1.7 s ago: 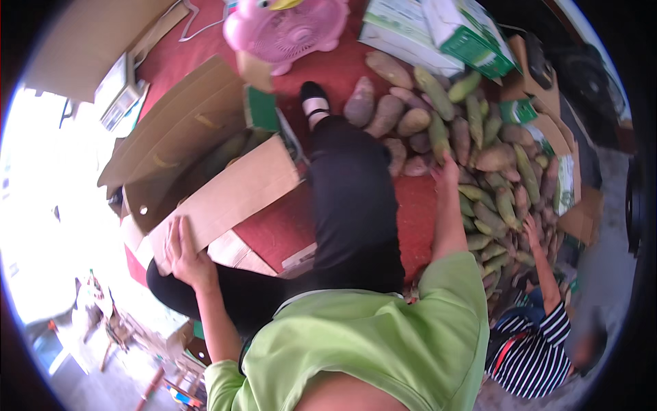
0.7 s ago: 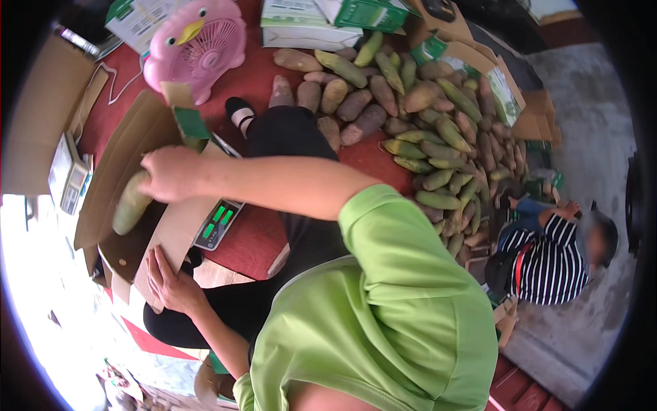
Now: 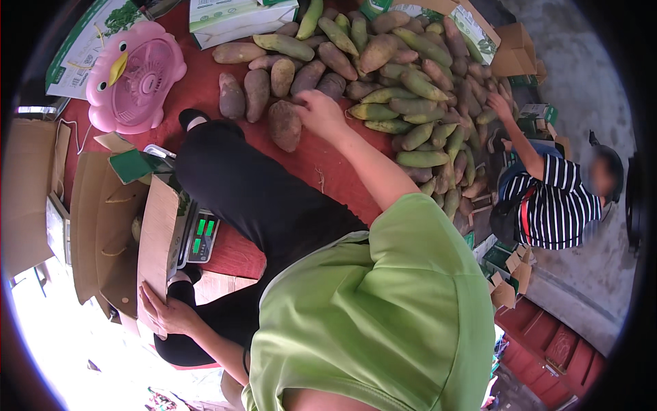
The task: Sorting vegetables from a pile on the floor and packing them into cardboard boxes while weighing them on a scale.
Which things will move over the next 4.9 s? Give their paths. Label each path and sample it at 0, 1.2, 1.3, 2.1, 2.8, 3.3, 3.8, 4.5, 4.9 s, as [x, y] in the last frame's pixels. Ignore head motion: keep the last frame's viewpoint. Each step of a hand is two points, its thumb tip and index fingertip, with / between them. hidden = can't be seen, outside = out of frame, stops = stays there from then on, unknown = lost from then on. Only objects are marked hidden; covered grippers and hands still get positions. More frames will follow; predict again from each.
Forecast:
long green vegetable: [422, 158] [426, 159] [426, 159] [187, 97] hidden hidden hidden hidden hidden
thick green vegetable: [418, 136] [418, 136] [418, 136] [418, 136] [418, 136] [418, 136] [418, 135] [409, 136] [368, 134]
right hand: [300, 108]/[298, 102] [406, 163]/[404, 156] [407, 157]/[404, 150] [289, 50]/[292, 11] [146, 161]/[133, 144] [356, 158]/[357, 152] [403, 138]/[402, 145] [398, 137]/[397, 139] [367, 141]/[361, 142]

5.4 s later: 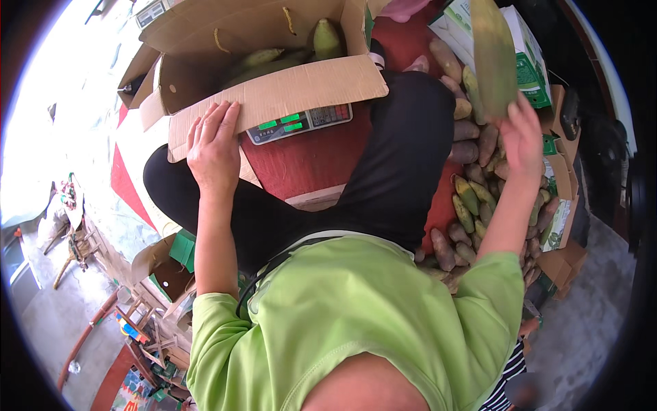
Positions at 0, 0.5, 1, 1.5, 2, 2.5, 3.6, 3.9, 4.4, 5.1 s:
thick green vegetable: [494, 57] [280, 49] [280, 49] [280, 49] [280, 49] [280, 49] [280, 49] [280, 49] [280, 49] hidden
tapered green vegetable: hidden hidden hidden hidden [484, 231] [484, 233] [453, 193] [485, 92] [256, 26] [278, 46]
left hand: [231, 126]/[237, 103] [226, 123]/[230, 104] [204, 120]/[204, 98] [216, 117]/[210, 95] [188, 108]/[180, 92] [182, 113]/[177, 98] [197, 130]/[202, 108] [201, 129]/[204, 107] [203, 129]/[206, 107] [183, 123]/[175, 109]
right hand: [514, 105]/[500, 80] outside [427, 182]/[427, 178] [404, 207]/[401, 210] [391, 212]/[391, 209] [472, 203]/[468, 204] [446, 201]/[444, 197] [475, 135]/[483, 115] [342, 9]/outside [423, 17]/[420, 11]

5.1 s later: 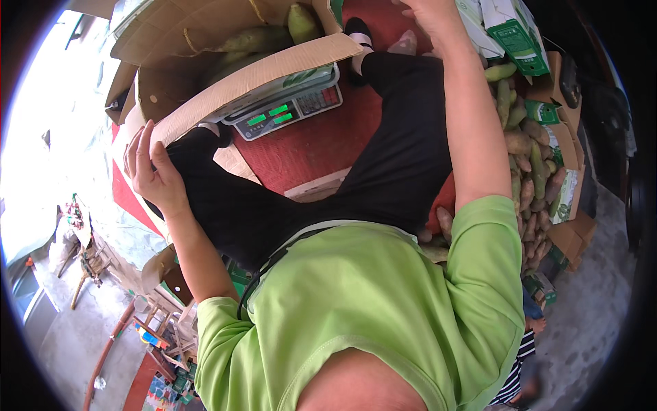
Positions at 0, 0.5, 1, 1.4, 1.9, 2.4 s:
open cardboard box with rope handles: [234, 57] [234, 57] [231, 52] [219, 63] [227, 60] [125, 106]
left hand: [161, 136]/[151, 123] [96, 127]/[106, 114] [149, 128]/[155, 122] [153, 105]/[159, 100] [153, 96]/[158, 92] [97, 161]/[102, 149]
right hand: outside [369, 3]/outside [349, 5]/[342, 4] [348, 3]/[341, 3] outside outside

